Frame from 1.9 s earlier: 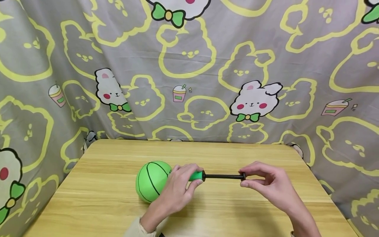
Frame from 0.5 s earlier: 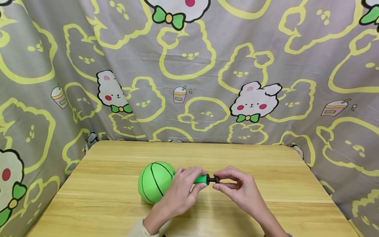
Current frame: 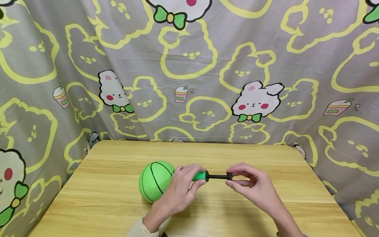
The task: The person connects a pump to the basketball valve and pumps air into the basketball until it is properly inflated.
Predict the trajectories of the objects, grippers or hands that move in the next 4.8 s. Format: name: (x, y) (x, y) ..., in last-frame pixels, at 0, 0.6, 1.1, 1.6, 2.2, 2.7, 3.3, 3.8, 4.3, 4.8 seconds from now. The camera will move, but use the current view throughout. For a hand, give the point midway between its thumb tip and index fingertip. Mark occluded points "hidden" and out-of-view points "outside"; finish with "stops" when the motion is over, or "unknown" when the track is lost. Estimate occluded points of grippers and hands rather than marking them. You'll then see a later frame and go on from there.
right hand: (229, 180) (243, 178) (242, 180) (231, 181) (217, 183) (224, 183) (240, 181) (246, 181) (234, 181) (222, 182)

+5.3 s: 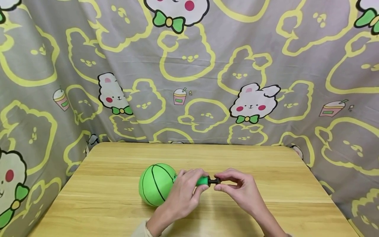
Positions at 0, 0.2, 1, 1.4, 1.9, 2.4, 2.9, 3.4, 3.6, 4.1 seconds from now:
green hand pump with black plunger: (205, 181) (205, 179) (201, 175) (201, 175) (200, 175) (203, 178) (205, 180) (204, 179) (203, 177) (201, 176)
left hand: (210, 183) (210, 182) (206, 177) (205, 177) (205, 177) (208, 181) (210, 183) (209, 181) (207, 180) (205, 177)
right hand: (216, 183) (217, 182) (236, 178) (244, 176) (236, 178) (222, 181) (216, 183) (227, 184) (233, 182) (243, 179)

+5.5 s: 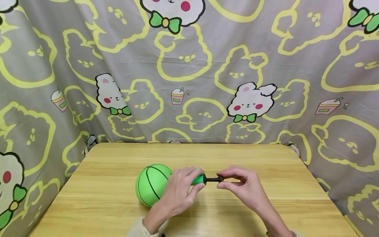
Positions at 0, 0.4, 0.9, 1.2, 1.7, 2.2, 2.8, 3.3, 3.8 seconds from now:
right hand: (219, 182) (213, 184) (228, 181) (237, 179) (238, 179) (225, 180) (214, 182) (223, 181) (236, 179)

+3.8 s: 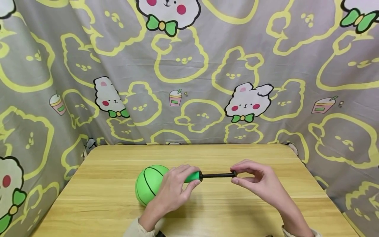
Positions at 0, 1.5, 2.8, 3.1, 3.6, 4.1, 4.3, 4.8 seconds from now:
right hand: (234, 178) (213, 182) (238, 179) (240, 177) (230, 178) (216, 181) (213, 183) (221, 181)

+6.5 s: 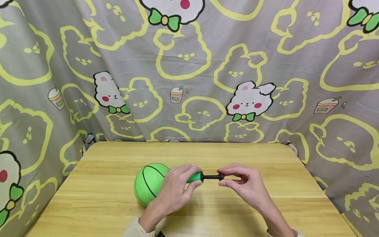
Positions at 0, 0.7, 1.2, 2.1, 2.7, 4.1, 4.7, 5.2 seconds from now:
right hand: (221, 179) (215, 183) (231, 180) (237, 178) (219, 180) (240, 178) (237, 178) (220, 180)

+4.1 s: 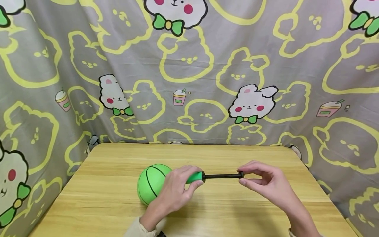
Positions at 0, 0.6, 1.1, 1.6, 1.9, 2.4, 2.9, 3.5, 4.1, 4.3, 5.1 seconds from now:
right hand: (242, 180) (239, 179) (222, 181) (216, 184) (220, 185) (235, 181) (241, 180) (231, 179) (215, 182) (213, 182) (228, 182)

